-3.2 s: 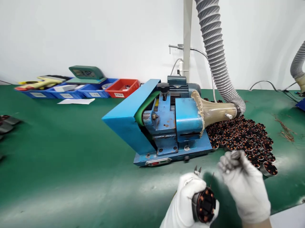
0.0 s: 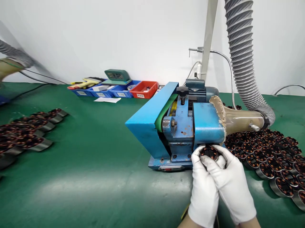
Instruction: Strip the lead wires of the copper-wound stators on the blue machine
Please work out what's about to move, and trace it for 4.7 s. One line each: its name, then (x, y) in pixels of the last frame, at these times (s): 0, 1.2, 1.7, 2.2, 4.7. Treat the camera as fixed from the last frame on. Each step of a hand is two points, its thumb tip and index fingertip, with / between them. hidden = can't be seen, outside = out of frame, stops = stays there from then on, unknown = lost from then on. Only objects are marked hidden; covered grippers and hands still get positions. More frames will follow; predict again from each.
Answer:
copper-wound stator: (209, 154) (208, 154) (215, 213) (216, 221) hidden
left hand: (207, 151)/(201, 150) (216, 157)/(202, 151) (222, 209)/(209, 190) (224, 215)/(212, 192) outside/(216, 189)
right hand: (203, 158)/(207, 149) (203, 158)/(207, 150) (228, 187)/(228, 190) (247, 172)/(242, 171) outside/(231, 227)

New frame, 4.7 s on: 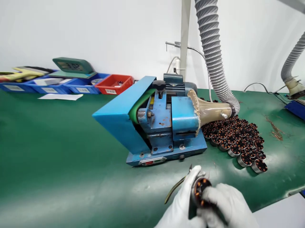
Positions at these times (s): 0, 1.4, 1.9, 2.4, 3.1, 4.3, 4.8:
copper-wound stator: (202, 192) (188, 144) (191, 185) (196, 194) (191, 173) (184, 173) (185, 173)
left hand: (198, 205)/(192, 172) (192, 147)/(184, 142) (202, 191)/(194, 170) (205, 199)/(197, 175) (199, 175)/(185, 158) unknown
right hand: (205, 208)/(203, 197) (179, 147)/(185, 140) unknown

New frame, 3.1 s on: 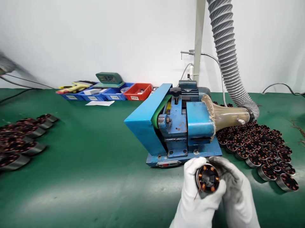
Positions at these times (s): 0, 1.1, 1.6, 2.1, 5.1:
copper-wound stator: (208, 179) (200, 177) (202, 177) (203, 177) hidden
copper-wound stator: (254, 160) (254, 160) (254, 160) (254, 160) (228, 218)
right hand: (217, 179)/(217, 160) (197, 181)/(201, 163) (228, 169)/(223, 164) (215, 173)/(213, 158) (247, 190)/(242, 196)

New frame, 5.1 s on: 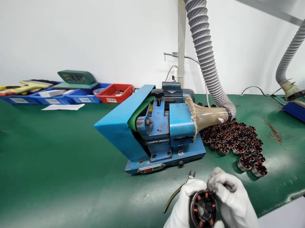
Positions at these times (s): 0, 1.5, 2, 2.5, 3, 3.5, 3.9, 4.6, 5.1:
copper-wound stator: (203, 210) (184, 149) (188, 167) (198, 205) (197, 197) (182, 156) (181, 147) (181, 194) (187, 207)
left hand: (218, 217)/(204, 193) (185, 150)/(184, 144) unknown
right hand: (222, 182)/(218, 189) (179, 154)/(183, 146) unknown

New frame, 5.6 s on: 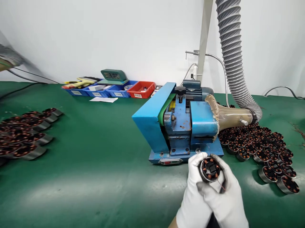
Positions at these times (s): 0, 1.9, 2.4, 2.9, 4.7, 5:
copper-wound stator: (268, 174) (268, 174) (264, 171) (226, 212) (210, 189) (208, 189)
right hand: (201, 178)/(209, 159) (195, 220)/(203, 194) (261, 174)/(260, 172) (248, 199)/(230, 184) (220, 194)/(219, 186) (236, 191)/(230, 173)

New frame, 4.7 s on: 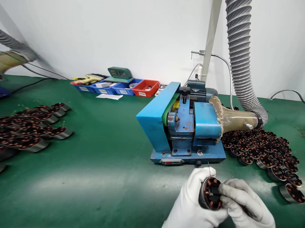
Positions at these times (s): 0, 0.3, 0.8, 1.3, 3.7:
copper-wound stator: (212, 193) (212, 195) (219, 206) (235, 218) (222, 212)
left hand: (222, 209)/(214, 174) (224, 214)/(207, 171) (212, 191)/(212, 176) (222, 214)/(221, 188) (220, 210)/(213, 185)
right hand: (223, 199)/(221, 191) (240, 198)/(233, 178) (242, 206)/(233, 183) (232, 196)/(225, 184) (237, 173)/(234, 170)

